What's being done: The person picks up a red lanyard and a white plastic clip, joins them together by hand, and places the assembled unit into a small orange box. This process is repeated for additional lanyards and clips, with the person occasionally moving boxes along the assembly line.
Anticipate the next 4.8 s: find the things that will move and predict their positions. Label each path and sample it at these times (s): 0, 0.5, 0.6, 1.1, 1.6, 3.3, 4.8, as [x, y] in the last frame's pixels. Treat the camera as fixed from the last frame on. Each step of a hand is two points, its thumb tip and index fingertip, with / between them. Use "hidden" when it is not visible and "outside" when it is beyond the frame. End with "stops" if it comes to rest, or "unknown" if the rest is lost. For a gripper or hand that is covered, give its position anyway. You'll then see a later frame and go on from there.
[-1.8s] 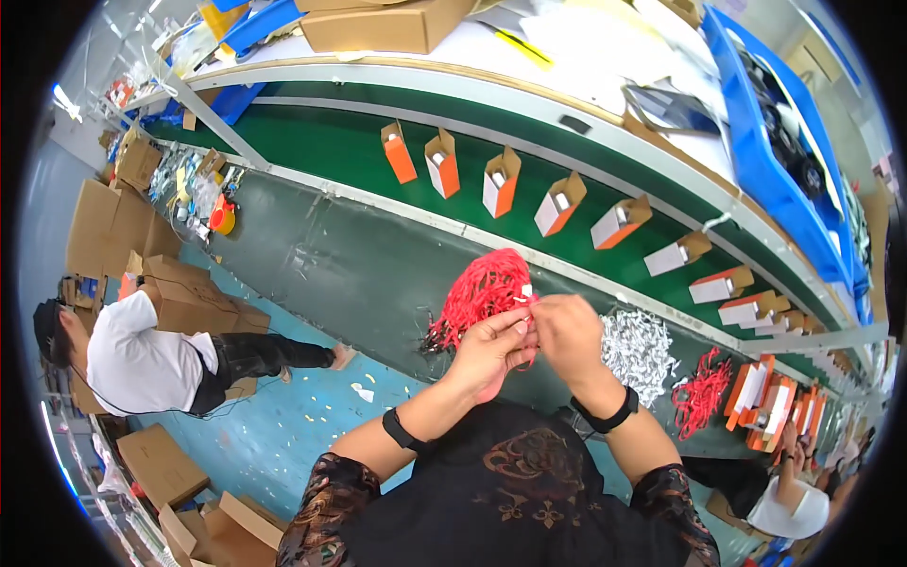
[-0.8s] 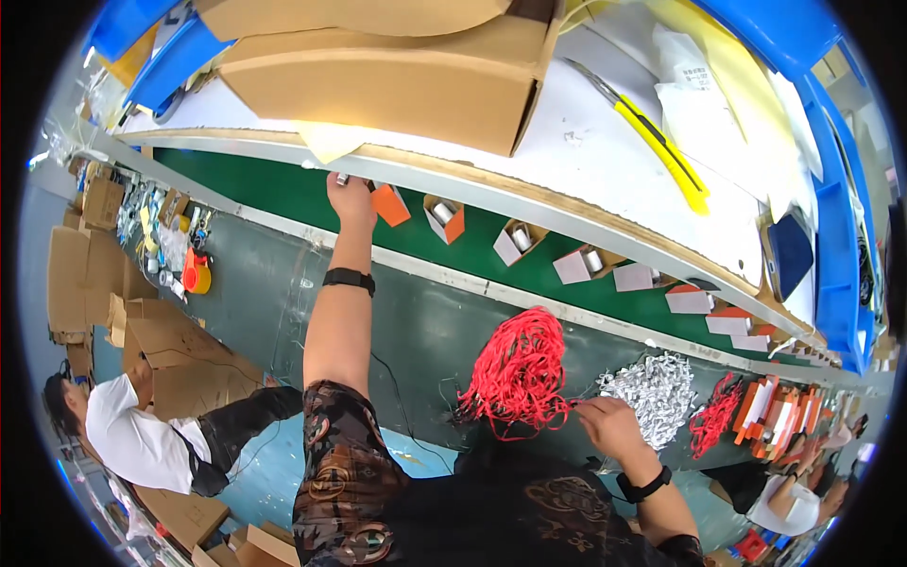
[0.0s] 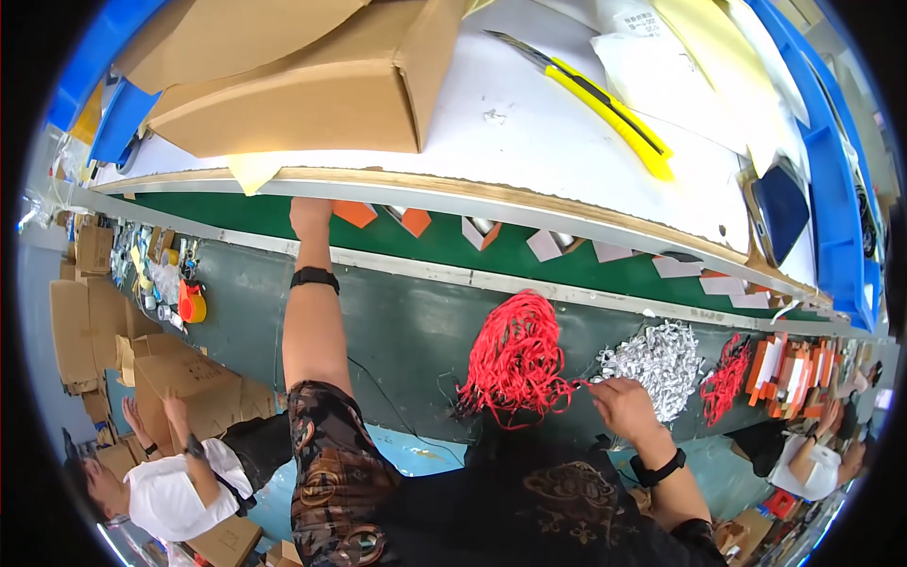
red lanyard: hidden hidden hidden hidden [536, 383] [673, 481] [565, 450]
left hand: [321, 187]/[307, 196] [304, 193]/[307, 190] [285, 187]/[283, 187] [545, 383]/[548, 374] [540, 407]/[535, 403] [631, 511]/[647, 473] [561, 452]/[547, 453]
right hand: [597, 403]/[594, 391] [606, 411]/[606, 399] [613, 413]/[613, 403] [606, 432]/[606, 425] [626, 457]/[625, 450] [706, 516]/[686, 525] [633, 397]/[634, 394]

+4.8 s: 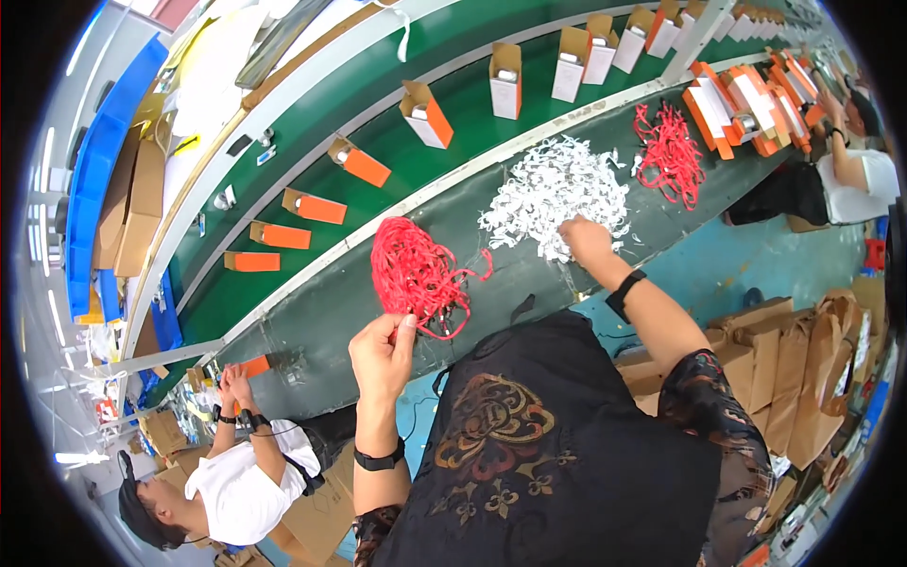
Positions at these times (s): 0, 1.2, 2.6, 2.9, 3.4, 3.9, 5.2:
red lanyard: [422, 315] [459, 316] [276, 337] [223, 275] hidden hidden hidden
short white cable clip: [564, 231] [433, 303] [272, 344] [220, 280] hidden hidden hidden
short white cable clip: hidden hidden hidden hidden hidden [548, 253] [558, 291]
left hand: [410, 317]/[407, 325] [443, 296]/[469, 304] [275, 336]/[274, 329] [222, 289]/[218, 285] [241, 277]/[244, 275] [222, 304]/[222, 292] [438, 282]/[433, 275]
right hand: [568, 238]/[569, 234] [449, 281]/[456, 276] [292, 348]/[277, 349] [336, 336]/[324, 329] [489, 376]/[490, 362] [544, 268]/[551, 260] [566, 296]/[553, 286]

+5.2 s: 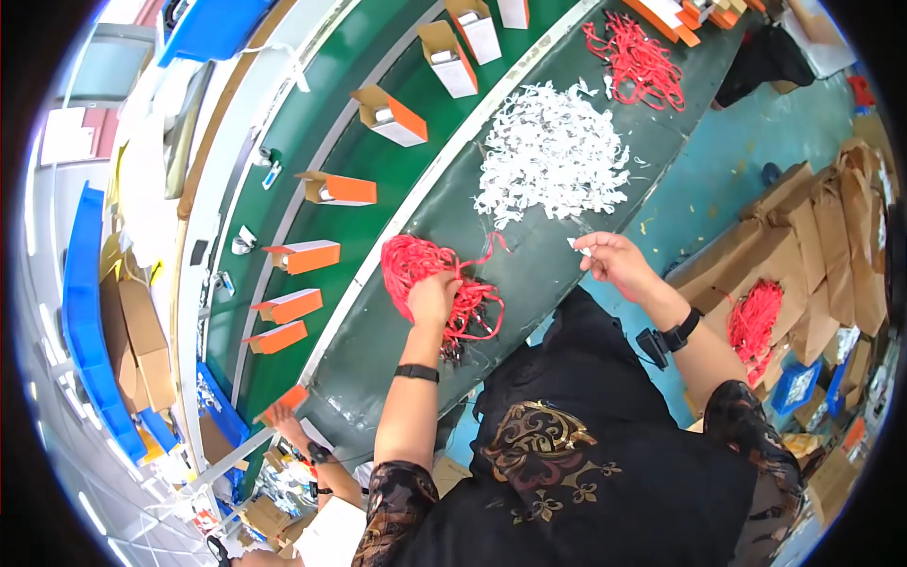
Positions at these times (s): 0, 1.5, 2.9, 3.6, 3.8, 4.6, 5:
red lanyard: [445, 279] [314, 403] [405, 395] [384, 401] [375, 392] [337, 397] [266, 392]
short white cable clip: [581, 248] [438, 285] [352, 379] [403, 423] [357, 387] [335, 403] [269, 392]
left hand: [460, 284]/[452, 279] [320, 405]/[311, 400] [424, 396]/[437, 386] [365, 393]/[361, 391] [387, 399]/[385, 396] [342, 402]/[340, 396] [273, 395]/[270, 394]
right hand: [592, 250]/[575, 245] [456, 295]/[441, 274] [387, 369]/[343, 375] [410, 398]/[397, 400] [372, 390]/[361, 387] [358, 407]/[340, 405] [359, 380]/[336, 379]

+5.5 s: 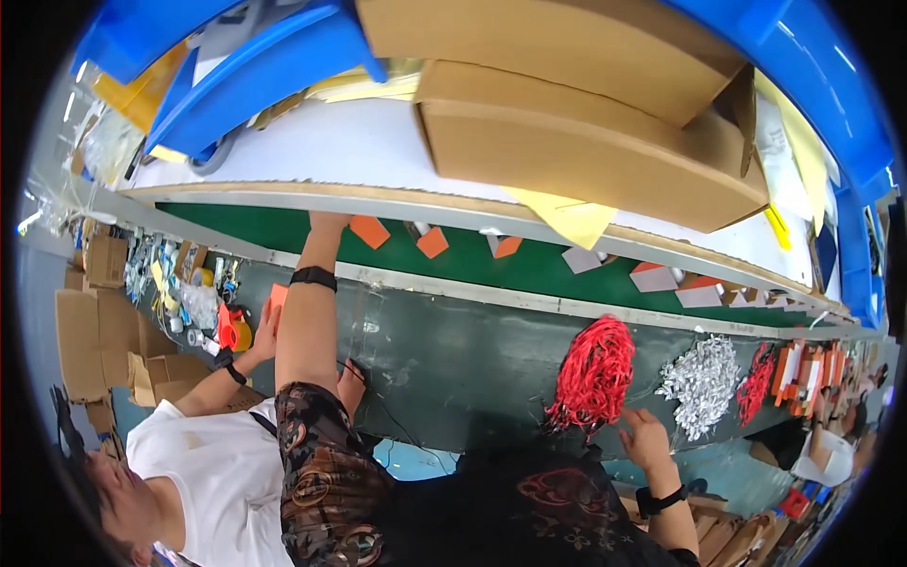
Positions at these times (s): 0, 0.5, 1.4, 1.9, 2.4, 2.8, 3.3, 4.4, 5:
red lanyard: hidden hidden [587, 328] [638, 393] [679, 500] [655, 497] [678, 493] [590, 432] [491, 383]
short white cable clip: hidden hidden hidden [672, 364] [660, 405] [647, 428] [670, 436] [598, 423] [487, 369]
left hand: [353, 195]/[345, 189] [331, 195]/[321, 198] [582, 346]/[587, 341] [625, 396]/[627, 389] [694, 492]/[690, 481] [708, 539]/[709, 523] [686, 546]/[698, 541] [572, 439]/[573, 429] [479, 379]/[491, 372]
right hand: [621, 433]/[624, 411] [605, 445]/[607, 428] [663, 407]/[663, 398] [668, 372]/[667, 364] [667, 410]/[666, 403] [631, 478]/[641, 431] [645, 492]/[668, 435] [614, 428]/[617, 420] [512, 401]/[501, 391]

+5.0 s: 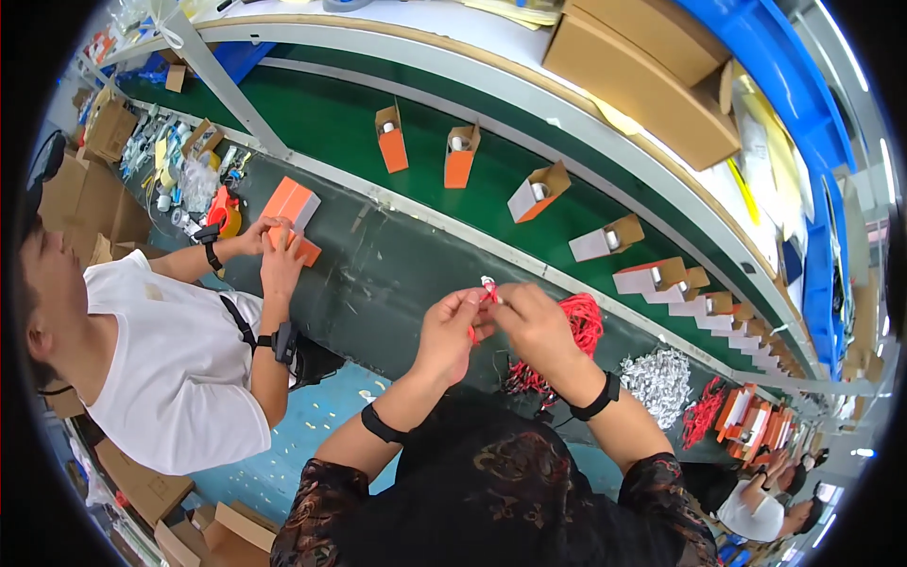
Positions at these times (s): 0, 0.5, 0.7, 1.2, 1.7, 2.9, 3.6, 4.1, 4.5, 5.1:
red lanyard: [488, 298] [404, 200] [355, 102] hidden hidden hidden hidden hidden hidden hidden
short white cable clip: [488, 283] [391, 189] [348, 104] hidden hidden hidden hidden hidden hidden hidden
red lanyard: hidden hidden hidden hidden hidden [570, 323] [647, 409] [674, 424] [630, 394] [655, 389]
short white cable clip: hidden hidden hidden hidden hidden hidden [609, 383] [644, 368] [610, 424] [664, 358]
left hand: [476, 293]/[488, 291] [401, 195]/[398, 185] [346, 102]/[342, 95] [363, 104]/[361, 102] [315, 123]/[319, 126] [566, 317]/[570, 307] [637, 414]/[648, 409] [661, 419]/[677, 431] [645, 355]/[658, 363] [664, 372]/[666, 368]
right hand: [504, 319]/[498, 304] [489, 302]/[473, 285] [526, 322]/[520, 309] [559, 354]/[557, 346] [571, 389]/[570, 385] [605, 415]/[605, 410] [611, 389]/[614, 387] [646, 374]/[648, 362] [622, 422]/[616, 419] [653, 359]/[650, 350]

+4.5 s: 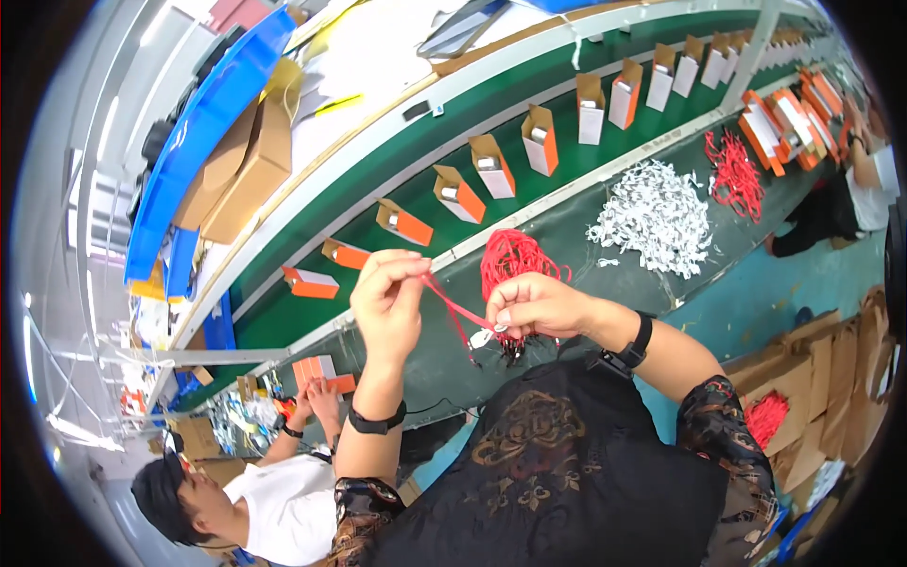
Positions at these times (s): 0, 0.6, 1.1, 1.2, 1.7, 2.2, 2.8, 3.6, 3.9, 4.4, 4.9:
red lanyard: [453, 305] [444, 288] [444, 302] [441, 302] [479, 317] [463, 301] [454, 273] [451, 332] [399, 318] [355, 284] hidden
short white cable clip: [485, 336] [460, 247] [470, 316] [469, 315] [445, 312] [446, 285] hidden hidden [389, 318] [345, 285] hidden
left hand: [421, 273]/[425, 269] [431, 271]/[427, 267] [419, 276]/[410, 271] [415, 280]/[405, 274] [481, 324]/[481, 312] [480, 307]/[470, 301] [447, 289]/[449, 284] [448, 342]/[449, 336] [406, 340]/[409, 331] [347, 283]/[349, 277] [363, 245]/[353, 242]
right hand: [496, 324]/[492, 326] [482, 248]/[474, 244] [463, 335]/[458, 317] [458, 332]/[458, 313] [456, 305]/[453, 300] [460, 286]/[455, 278] [494, 281]/[489, 281] [471, 333]/[467, 334] [409, 329]/[397, 326] [396, 317]/[368, 311] [560, 308]/[554, 297]

